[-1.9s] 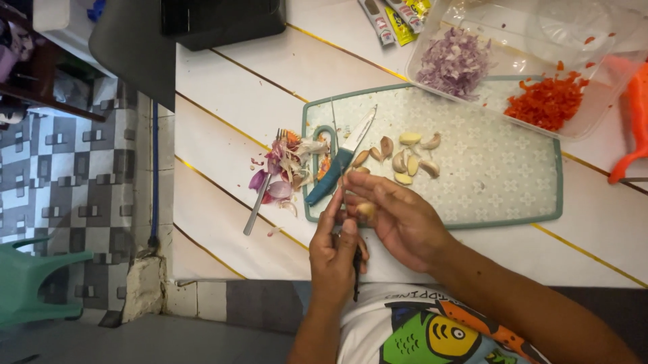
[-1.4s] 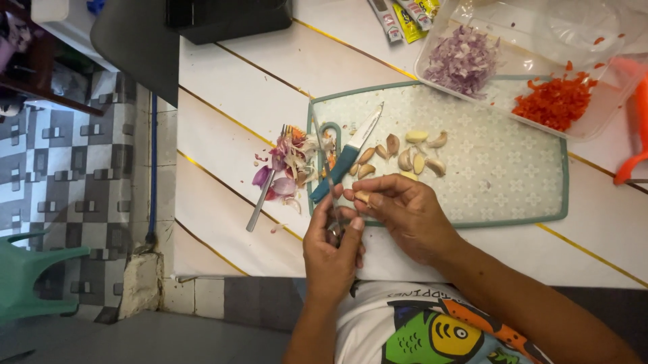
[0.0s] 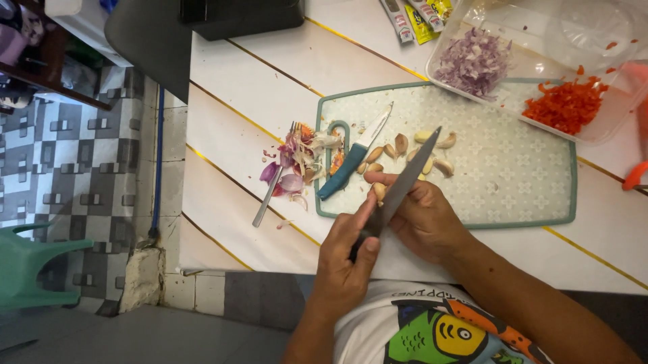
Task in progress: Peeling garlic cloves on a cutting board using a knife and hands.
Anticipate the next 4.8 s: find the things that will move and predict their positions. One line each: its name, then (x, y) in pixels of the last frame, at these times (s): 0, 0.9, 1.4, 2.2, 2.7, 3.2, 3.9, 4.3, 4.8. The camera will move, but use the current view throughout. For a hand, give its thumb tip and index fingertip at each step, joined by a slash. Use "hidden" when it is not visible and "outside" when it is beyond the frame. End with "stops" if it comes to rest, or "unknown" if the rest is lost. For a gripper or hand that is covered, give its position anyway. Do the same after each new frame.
large black-handled kitchen knife: (393, 199) (391, 202) (389, 199) (389, 195) (383, 198) (369, 199) (315, 194) (309, 197) (320, 189)
garlic clove: (380, 190) (384, 190) (382, 192) (377, 195) (377, 190) (374, 192) (376, 187) (364, 198) (363, 206)
left hand: (374, 240)/(369, 195) (380, 241)/(373, 198) (381, 236)/(371, 194) (381, 231)/(370, 192) (373, 234)/(370, 197) (363, 232)/(363, 196) (314, 213)/(316, 190) (340, 208)/(334, 198) (357, 209)/(347, 190)
right hand: (388, 194)/(369, 177) (390, 181)/(380, 178) (390, 181)/(375, 181) (384, 188)/(370, 177) (387, 186)/(369, 178) (379, 197)/(358, 184) (386, 192)/(371, 178) (371, 209)/(365, 186) (370, 216)/(362, 195)

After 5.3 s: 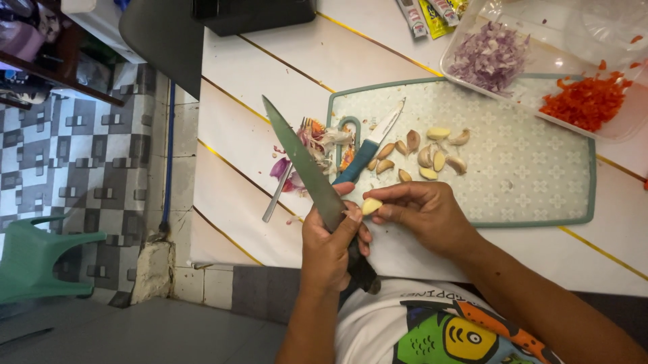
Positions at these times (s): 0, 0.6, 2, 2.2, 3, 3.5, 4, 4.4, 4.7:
large black-handled kitchen knife: (322, 194) (316, 192) (284, 177) (296, 178) (305, 189) (303, 190) (312, 187) stops
garlic clove: (371, 205) (372, 202) (384, 193) (382, 193) (386, 196) (393, 225) (442, 194) (476, 172) (476, 172)
left hand: (358, 208)/(353, 187) (354, 201)/(347, 188) (312, 185)/(295, 162) (295, 191)/(302, 168) (303, 201)/(316, 175) (301, 202)/(310, 179) (313, 199)/(318, 174) stops
right hand: (378, 213)/(370, 194) (384, 200)/(370, 189) (389, 198)/(370, 185) (391, 196)/(370, 183) (392, 188)/(370, 196) (391, 232)/(383, 220) (474, 187)/(476, 168) (458, 174)/(457, 161) (448, 162)/(436, 150)

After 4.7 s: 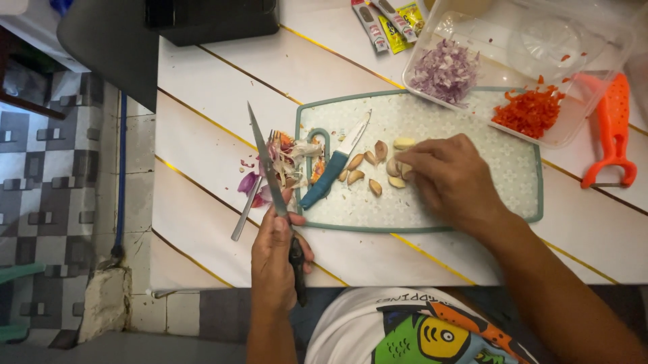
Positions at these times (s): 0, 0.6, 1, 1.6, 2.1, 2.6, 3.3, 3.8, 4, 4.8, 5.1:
large black-handled kitchen knife: (279, 202) (286, 200) (288, 202) (327, 207) (369, 206) (396, 214) (393, 209) (394, 208) (391, 206) (362, 209) (365, 208)
garlic clove: (392, 166) (394, 162) (397, 167) (405, 171) (395, 188) (384, 197) (384, 194) (386, 195) (384, 197) (375, 203) (377, 199)
left hand: (281, 218)/(288, 188) (287, 215)/(296, 187) (288, 217)/(298, 190) (328, 229)/(336, 196) (368, 239)/(360, 196) (388, 243)/(373, 196) (392, 241)/(376, 195) (393, 240)/(380, 197) (390, 241)/(378, 197) (368, 241)/(359, 199) (372, 240)/(358, 197)
right hand: (412, 171)/(401, 159) (409, 163)/(392, 154) (402, 174)/(391, 163) (415, 182)/(400, 159) (405, 182)/(394, 177) (391, 188)/(375, 190) (388, 191)/(370, 189) (388, 195)/(376, 198) (388, 196)/(375, 199) (382, 204)/(362, 186) (376, 213)/(370, 181)

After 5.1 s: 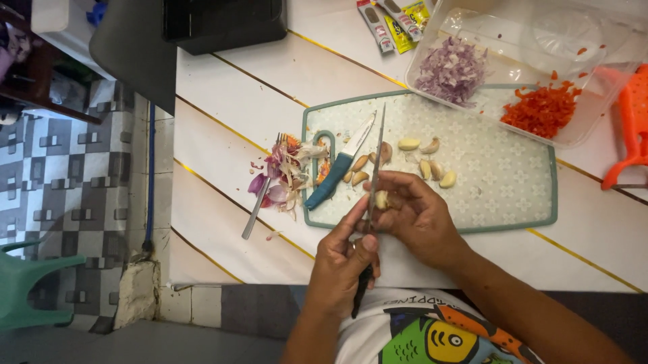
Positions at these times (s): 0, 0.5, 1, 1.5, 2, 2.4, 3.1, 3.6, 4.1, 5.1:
large black-handled kitchen knife: (371, 208) (340, 207) (303, 206) (375, 216) (390, 217) (387, 215) (379, 213) (369, 213) (385, 215) (382, 214)
left hand: (376, 240)/(365, 197) (352, 232)/(339, 193) (308, 222)/(288, 190) (368, 253)/(361, 215) (382, 252)/(370, 203) (381, 250)/(369, 204) (377, 243)/(372, 203) (372, 240)/(368, 203) (381, 249)/(368, 200) (380, 247)/(368, 200)
right hand: (381, 213)/(376, 181) (385, 211)/(377, 189) (382, 215)/(371, 188) (382, 217)/(377, 201) (391, 212)/(378, 202) (386, 212)/(377, 201) (386, 212)/(376, 196) (381, 215)/(376, 206) (385, 209)/(376, 201) (384, 209)/(373, 201)

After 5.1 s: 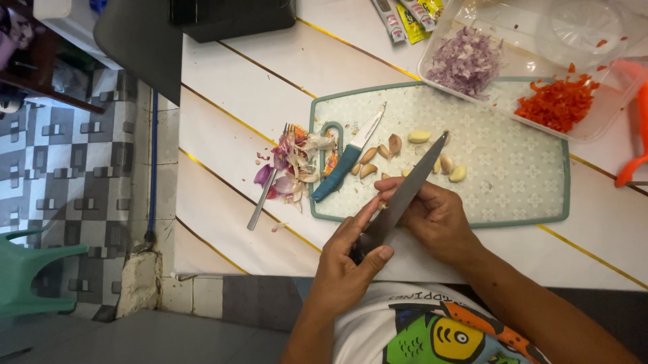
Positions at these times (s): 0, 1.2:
left hand: (390, 245)/(377, 196) (383, 231)/(377, 194)

